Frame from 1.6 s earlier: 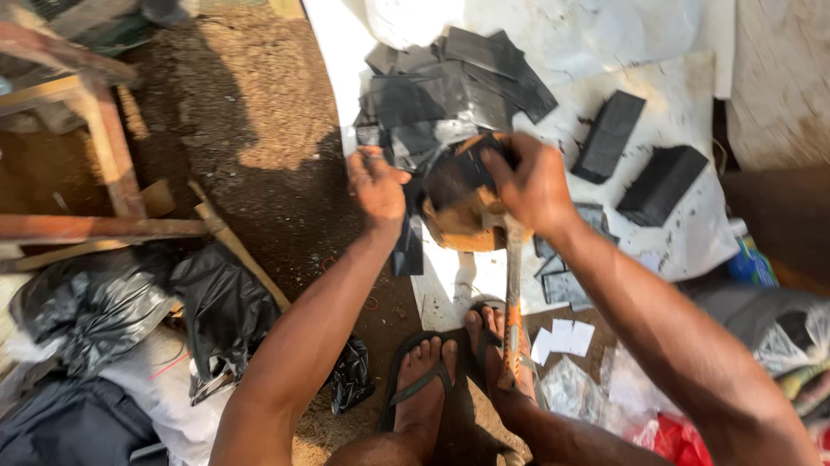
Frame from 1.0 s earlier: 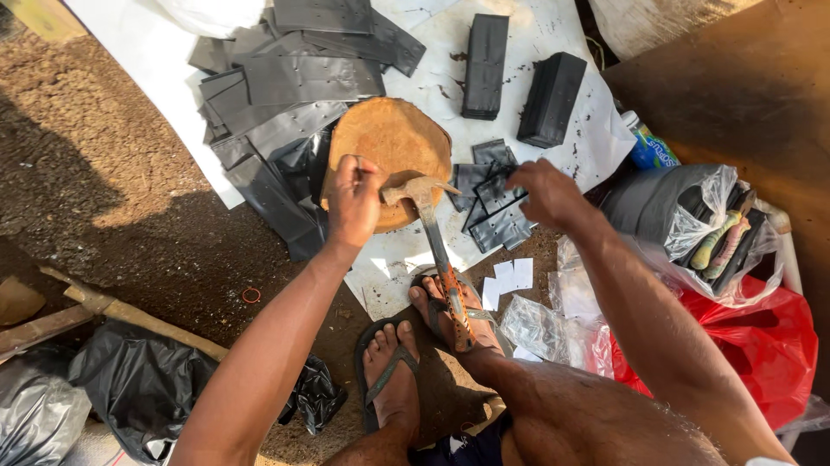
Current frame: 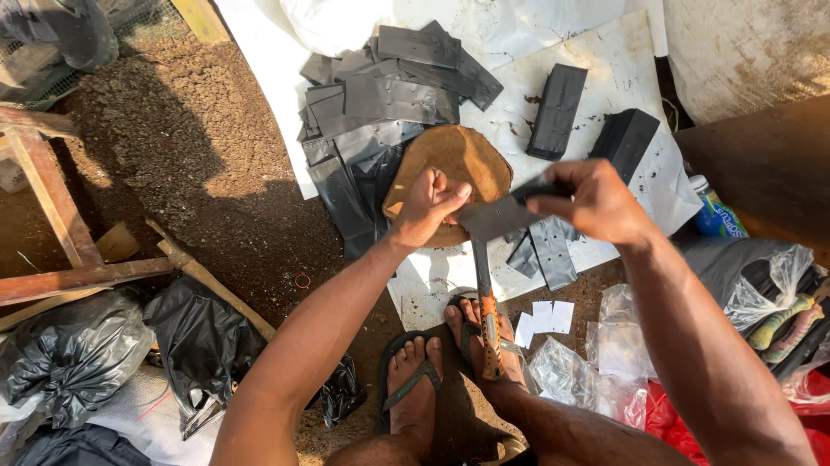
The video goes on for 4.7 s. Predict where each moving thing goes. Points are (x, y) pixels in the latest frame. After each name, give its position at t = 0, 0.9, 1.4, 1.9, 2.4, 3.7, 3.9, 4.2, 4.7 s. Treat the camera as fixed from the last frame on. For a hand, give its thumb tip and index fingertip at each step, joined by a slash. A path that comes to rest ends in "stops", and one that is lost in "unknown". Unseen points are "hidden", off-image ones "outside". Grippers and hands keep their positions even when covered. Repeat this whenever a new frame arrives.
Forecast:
claw hammer with orange handle: (484, 277) (489, 275) (485, 276) (485, 276) (486, 273) (559, 205) (561, 212) (546, 214) (494, 276)
small metal punch nail: (434, 180) (437, 135) (462, 146) (463, 146) (471, 154) (474, 156) (475, 158) (456, 155) hidden
flat black plastic polybag: (506, 214) (452, 166) (448, 166) (448, 166) (444, 166) (446, 170) (445, 172) (438, 169) (433, 172)
left hand: (462, 191)/(438, 191) (451, 147)/(450, 137) (466, 149)/(466, 140) (469, 148)/(468, 141) (477, 159)/(476, 152) (466, 170)/(477, 160) (469, 172)/(478, 160) (458, 154)/(460, 153) (415, 127)/(431, 131)
right hand: (539, 208)/(538, 201) (469, 268)/(495, 282) (467, 280)/(491, 283) (466, 281)/(492, 283) (474, 271)/(472, 277) (547, 196)/(556, 201) (539, 198)/(546, 195) (531, 212)/(539, 223) (477, 266)/(486, 281)

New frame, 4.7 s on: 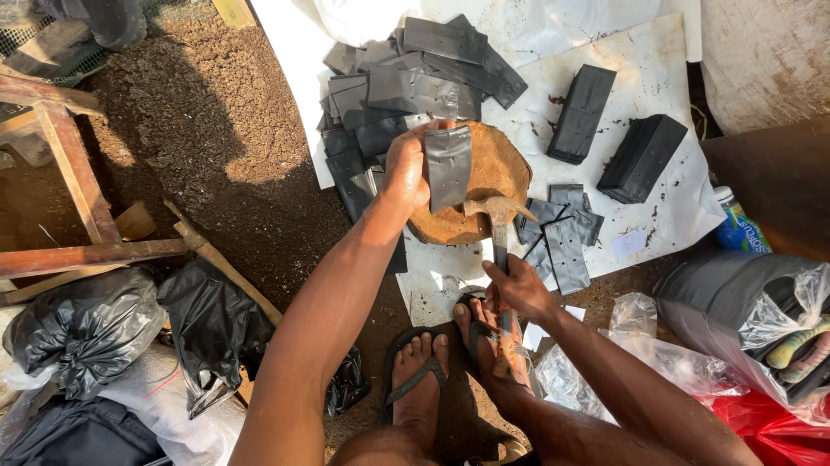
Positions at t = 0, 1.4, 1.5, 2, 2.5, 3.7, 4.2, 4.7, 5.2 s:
claw hammer with orange handle: (502, 274) (562, 213) (562, 230) (496, 267) (500, 269) (500, 269) (500, 269) (500, 269) (511, 270)
small metal punch nail: hidden (487, 148) (473, 147) (412, 146) (359, 144) (465, 168) (478, 182) (415, 152) (436, 152)
flat black plastic polybag: (447, 167) (458, 166) (461, 155) (455, 197) (447, 217) (432, 83) stops
flat black plastic polybag: hidden hidden hidden hidden hidden (580, 218) (592, 221) (475, 167) (476, 160)
left hand: (433, 120)/(449, 125) (487, 153)/(490, 148) (461, 125)/(468, 130) (449, 156)/(459, 164) (375, 148)/(386, 154) (474, 181)/(472, 181) (508, 213)/(486, 195) (446, 171)/(424, 159) (463, 150)/(459, 139)
right hand: (486, 264)/(495, 279) (547, 205)/(556, 210) (543, 218)/(547, 230) (490, 225)/(513, 228) (452, 214)/(450, 200) (595, 239)/(579, 235) (606, 222)/(602, 196) (531, 164)/(539, 154) (494, 256)/(501, 266)

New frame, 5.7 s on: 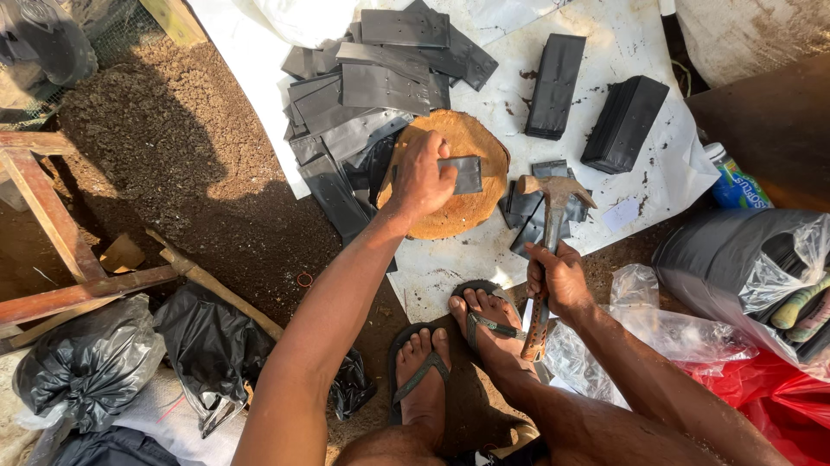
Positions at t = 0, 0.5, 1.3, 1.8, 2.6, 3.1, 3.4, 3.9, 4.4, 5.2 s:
claw hammer with orange handle: (547, 256) (552, 258) (549, 264) (548, 265) (581, 236) (557, 220) (536, 227) (506, 266) (492, 266) (492, 266)
small metal punch nail: (427, 152) (449, 150) (458, 159) (459, 163) (466, 167) (468, 164) (462, 165) (451, 165) (441, 166) (366, 182)
flat black plastic polybag: (441, 176) (440, 175) (440, 177) (436, 180) (431, 182) (429, 181) (430, 182) (404, 177) (412, 241) (415, 94)
left hand: (443, 164)/(442, 153) (456, 158)/(460, 150) (464, 164)/(464, 158) (462, 165)/(462, 160) (465, 180)/(471, 170) (464, 181)/(473, 167) (457, 180)/(469, 169) (393, 130)/(407, 131) (445, 175)/(455, 184) (388, 186)/(379, 186)
right hand: (527, 248)/(537, 259) (533, 250)/(541, 257) (528, 253)/(539, 259) (530, 253)/(540, 263) (555, 228)/(564, 205) (537, 220)/(553, 216) (521, 221)/(533, 226) (482, 245)/(492, 264) (440, 227)/(446, 205) (507, 96)/(516, 85)

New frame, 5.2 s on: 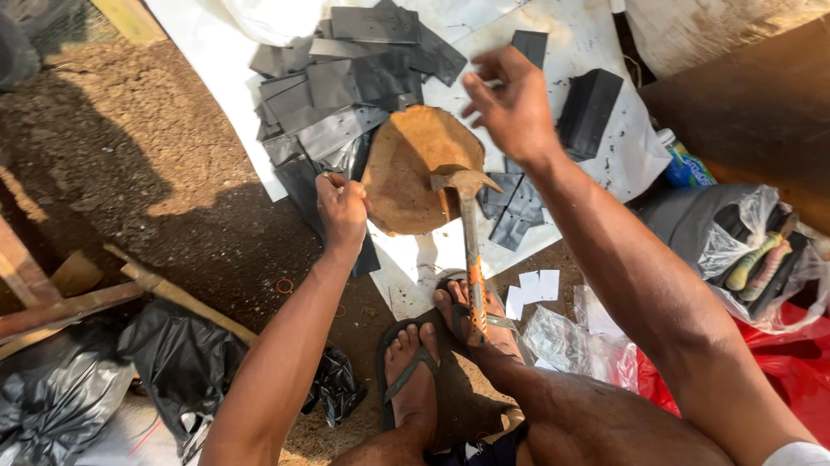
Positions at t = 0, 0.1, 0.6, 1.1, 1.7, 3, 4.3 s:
claw hammer with orange handle: (472, 250) (472, 250) (472, 250) (472, 250) (467, 242) (530, 237) (529, 237)
small metal punch nail: (332, 180) (343, 179) (396, 175) (386, 170) hidden (418, 139) (434, 144)
flat black plastic polybag: hidden hidden (521, 190) (512, 183) (408, 164) (418, 164) (420, 163)
left hand: (355, 183)/(346, 184) (367, 181)/(357, 184) (420, 185)/(401, 181) (427, 178)/(399, 173) (398, 159)/(375, 150) (425, 138)/(430, 135) (435, 147)/(438, 143)
right hand: (469, 84)/(476, 73) (496, 116)/(501, 114) (522, 213)/(535, 173) (530, 187)/(539, 175) (453, 226)/(460, 230) (518, 218)/(524, 230) (516, 218)/(522, 230)

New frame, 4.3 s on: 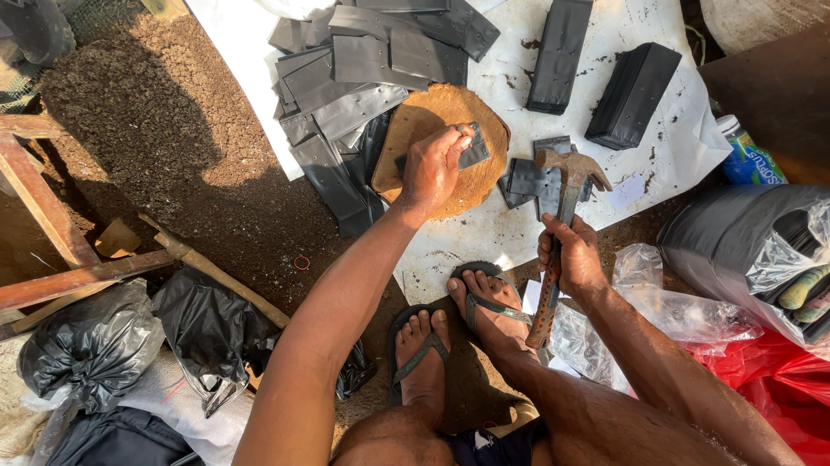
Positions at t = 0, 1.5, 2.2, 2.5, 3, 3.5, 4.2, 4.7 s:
claw hammer with orange handle: (558, 241) (572, 205) (533, 236) (483, 244) (477, 251) stops
small metal punch nail: (464, 133) (469, 133) (458, 142) (453, 146) (445, 153) (432, 154) (413, 155) (403, 143)
flat black plastic polybag: (447, 153) (443, 158) (422, 136) (411, 156) (446, 206) (424, 160) (423, 63) (423, 63)
flat black plastic polybag: hidden hidden hidden hidden hidden hidden (567, 180) (547, 163)
left hand: (464, 136)/(469, 132) (468, 146)/(476, 139) (393, 105)/(410, 110) (379, 108)/(396, 115) (446, 165)/(450, 182) (361, 151)/(366, 149) (432, 166)/(423, 162) (443, 166)/(411, 148)
right hand: (548, 217)/(553, 230) (540, 176)/(550, 179) (515, 203)/(518, 225) (470, 217)/(474, 235) (441, 208)/(444, 186) (433, 142)/(447, 131) (571, 211)/(577, 169) (580, 185)/(585, 167)

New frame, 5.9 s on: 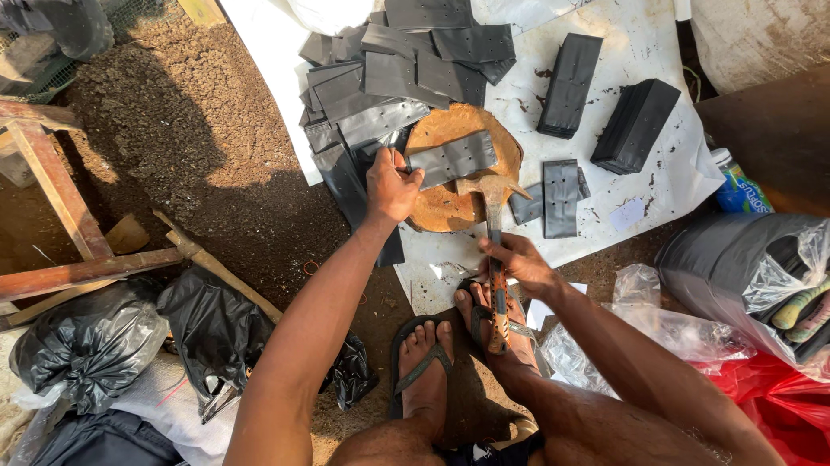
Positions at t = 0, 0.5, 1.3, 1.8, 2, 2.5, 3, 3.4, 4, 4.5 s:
claw hammer with orange handle: (495, 252) (553, 248) (558, 252) (559, 247) (555, 230) (569, 229) (529, 217) (533, 237) (486, 265) (486, 265)
small metal punch nail: (393, 150) (415, 150) (457, 150) (469, 156) (471, 158) (470, 158) (466, 159) (464, 160) (460, 161) hidden
flat black plastic polybag: (450, 159) (444, 172) (440, 170) (441, 171) (439, 173) (438, 176) (437, 174) (427, 162) (464, 205) (434, 195)
left hand: (421, 171)/(401, 166) (402, 151)/(404, 148) (464, 152)/(464, 147) (469, 163)/(472, 156) (468, 167)/(471, 160) (460, 176)/(474, 160) (458, 175)/(474, 157) (426, 140)/(435, 139) (462, 175)/(471, 181) (361, 156)/(369, 156)
right hand: (484, 241)/(485, 251) (540, 240)/(545, 246) (544, 240)/(546, 249) (545, 235)/(549, 247) (544, 222)/(543, 240) (543, 214)/(547, 205) (529, 216)/(542, 227) (518, 214)/(521, 236) (467, 222)/(478, 191) (454, 179)/(461, 166)

